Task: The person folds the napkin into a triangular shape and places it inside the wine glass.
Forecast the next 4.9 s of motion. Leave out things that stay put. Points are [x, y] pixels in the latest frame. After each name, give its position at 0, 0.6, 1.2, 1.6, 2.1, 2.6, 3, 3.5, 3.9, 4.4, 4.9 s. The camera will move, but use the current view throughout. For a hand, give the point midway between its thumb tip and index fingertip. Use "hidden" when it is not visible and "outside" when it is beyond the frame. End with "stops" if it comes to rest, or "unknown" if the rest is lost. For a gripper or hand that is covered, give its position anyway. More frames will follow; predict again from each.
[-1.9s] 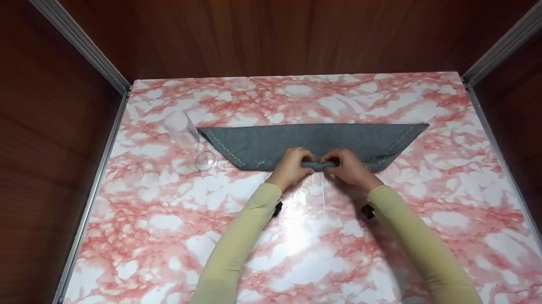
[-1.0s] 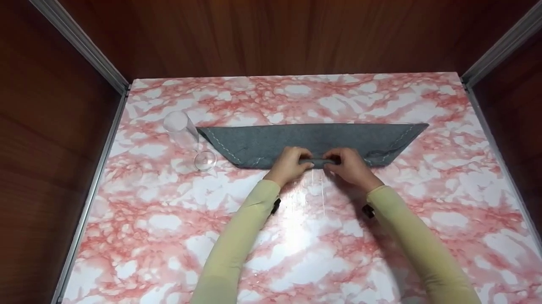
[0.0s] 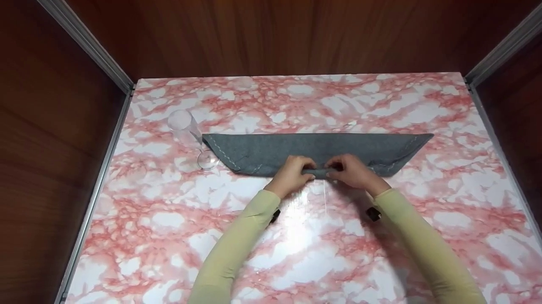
left hand: [321, 169] [320, 165] [321, 163] [323, 165] [322, 161] [321, 158] [322, 161] [320, 162] [319, 159] [319, 157] [318, 154]
right hand: [329, 169] [328, 169] [328, 166] [327, 166] [328, 165] [329, 166] [328, 164] [329, 162] [330, 157] stops

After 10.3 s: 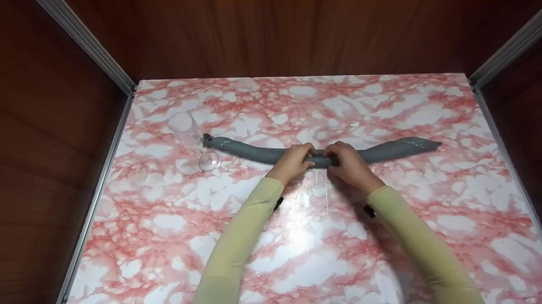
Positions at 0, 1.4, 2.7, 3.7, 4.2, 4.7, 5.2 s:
left hand: [320, 156] [320, 156] [321, 152] [318, 149] [322, 155] [326, 151] [331, 149]

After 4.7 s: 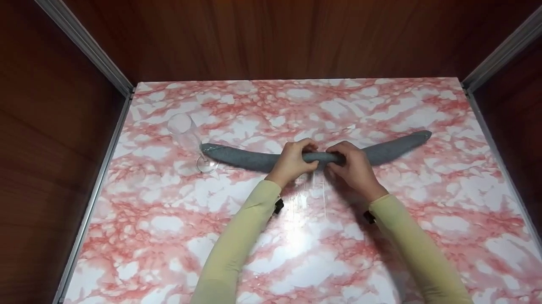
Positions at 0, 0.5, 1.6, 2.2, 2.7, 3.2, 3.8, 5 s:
gray cloth napkin: [322, 158] [326, 157] [333, 161] [330, 150] [336, 147] [338, 148] [333, 157] [335, 153]
left hand: [323, 153] [328, 151] [338, 158] [333, 145] [340, 141] [346, 139] [346, 137] [346, 124]
right hand: [331, 155] [334, 153] [345, 155] [346, 146] [354, 140] [363, 128] [363, 113] [359, 108]

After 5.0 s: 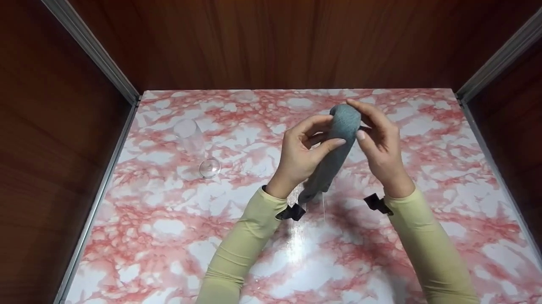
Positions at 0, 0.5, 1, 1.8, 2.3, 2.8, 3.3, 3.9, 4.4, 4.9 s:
gray cloth napkin: [333, 155] [332, 157] [328, 160] [327, 158] [325, 159] [323, 157] [319, 154] [326, 152] stops
left hand: [343, 127] [340, 130] [341, 125] [346, 123] [341, 123] [335, 117] [336, 117] [338, 112] stops
right hand: [355, 112] [344, 122] [344, 125] [335, 134] [326, 148] [320, 163] [320, 165] [318, 158] [316, 169] [325, 152]

